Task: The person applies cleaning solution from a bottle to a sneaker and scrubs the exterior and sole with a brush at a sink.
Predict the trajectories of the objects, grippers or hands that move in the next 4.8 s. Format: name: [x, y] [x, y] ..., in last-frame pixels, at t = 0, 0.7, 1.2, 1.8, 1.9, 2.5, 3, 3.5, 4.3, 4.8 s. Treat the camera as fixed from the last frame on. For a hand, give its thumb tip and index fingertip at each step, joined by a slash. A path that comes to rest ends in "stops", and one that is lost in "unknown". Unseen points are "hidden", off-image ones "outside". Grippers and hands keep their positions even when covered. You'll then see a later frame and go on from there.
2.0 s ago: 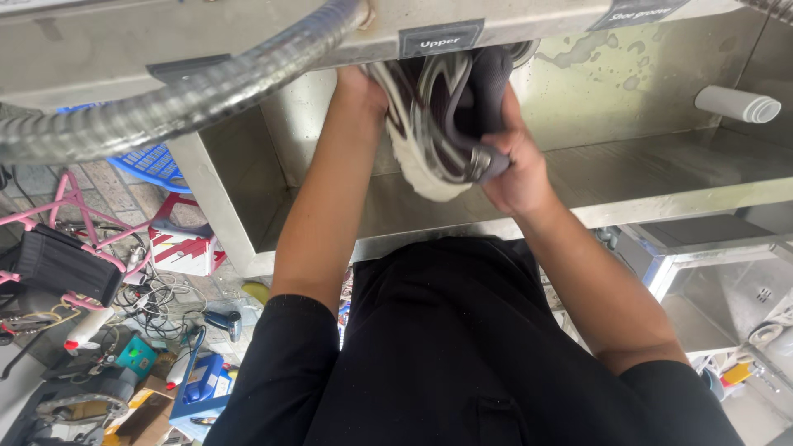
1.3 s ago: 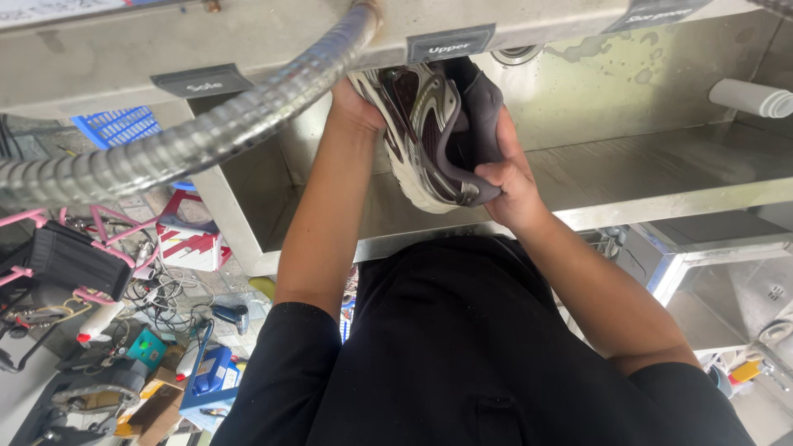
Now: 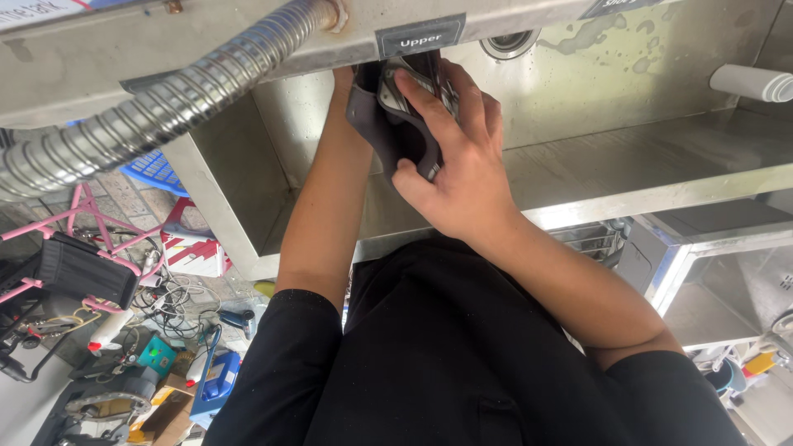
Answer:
maroon, silver and cream sneaker: [403, 105] [413, 145] [410, 112] [475, 109] [514, 116] [705, 57] [718, 49] [708, 73] [737, 81] outside
left hand: [346, 17]/[384, 1] [345, 65]/[378, 41] [366, 59]/[385, 39] [383, 120]/[387, 98] [423, 154]/[435, 127] [730, 63]/[697, 73] [723, 27]/[703, 32] outside [757, 39]/[690, 7] outside
right hand: [408, 167]/[402, 80] [432, 261]/[461, 167] [408, 141]/[464, 59] [458, 158]/[532, 67] [495, 169]/[571, 73] [702, 65]/[693, 29] [752, 11]/outside [779, 3]/outside outside outside

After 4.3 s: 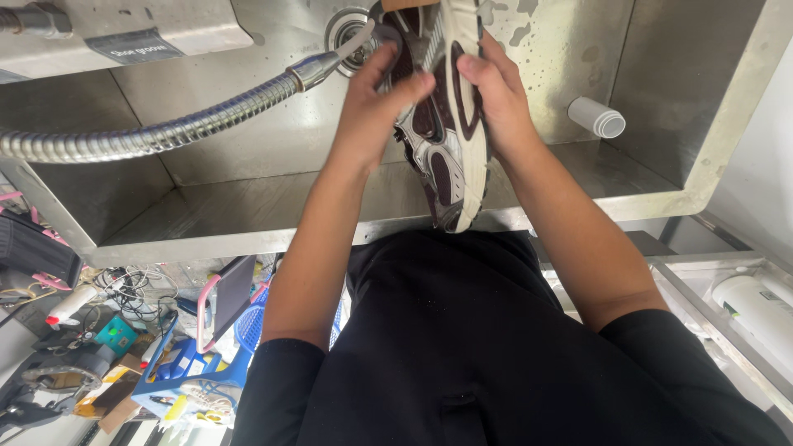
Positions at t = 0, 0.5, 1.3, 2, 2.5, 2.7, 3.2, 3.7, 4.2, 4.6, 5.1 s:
maroon, silver and cream sneaker: [446, 114] [510, 116] [451, 298] [452, 238] [447, 257] [437, 256] [409, 261] [405, 263] [407, 262] [410, 270] [414, 265]
small white scrubbing brush: hidden hidden hidden [552, 279] [560, 279] [583, 307] [383, 313] [391, 309] [359, 307] [388, 319] [387, 319]
left hand: [428, 77]/[405, 42] [472, 238]/[456, 179] [396, 330]/[395, 315] [402, 279]/[389, 271] [393, 280]/[384, 272] [382, 280]/[375, 273] [359, 284]/[356, 273] [360, 283]/[353, 276] [358, 287]/[357, 281] [348, 292]/[363, 283] [348, 288]/[366, 278]
right hand: [467, 61]/[450, 24] [555, 109]/[568, 57] [487, 346]/[500, 335] [544, 297]/[555, 287] [549, 280]/[551, 280] [582, 318]/[581, 319] [383, 315]/[415, 325] [388, 315]/[417, 316] [359, 315]/[395, 318] [387, 324]/[414, 327] [381, 324]/[415, 329]

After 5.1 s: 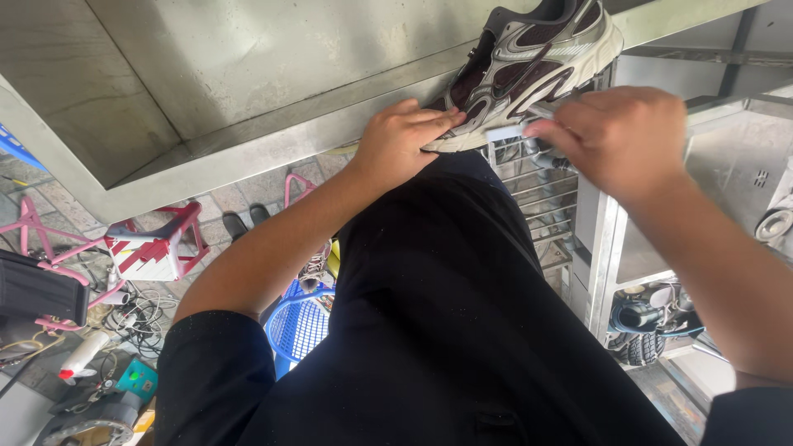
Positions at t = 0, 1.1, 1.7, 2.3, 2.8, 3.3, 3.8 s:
maroon, silver and cream sneaker: [527, 72] [528, 80] [511, 94] [547, 149] [653, 158] [729, 173] [732, 246]
small white scrubbing brush: [518, 130] [470, 153] [569, 126] [719, 142] outside outside [784, 253]
left hand: [438, 148]/[465, 114] [448, 154]/[459, 121] [417, 141]/[443, 117] [440, 176]/[451, 145] [559, 161]/[541, 104] [661, 135]/[672, 95] outside
right hand: [515, 132]/[558, 133] [479, 159]/[527, 160] [579, 133]/[596, 140] [646, 181]/[664, 173] [786, 191]/[739, 169] outside [723, 249]/[755, 262]

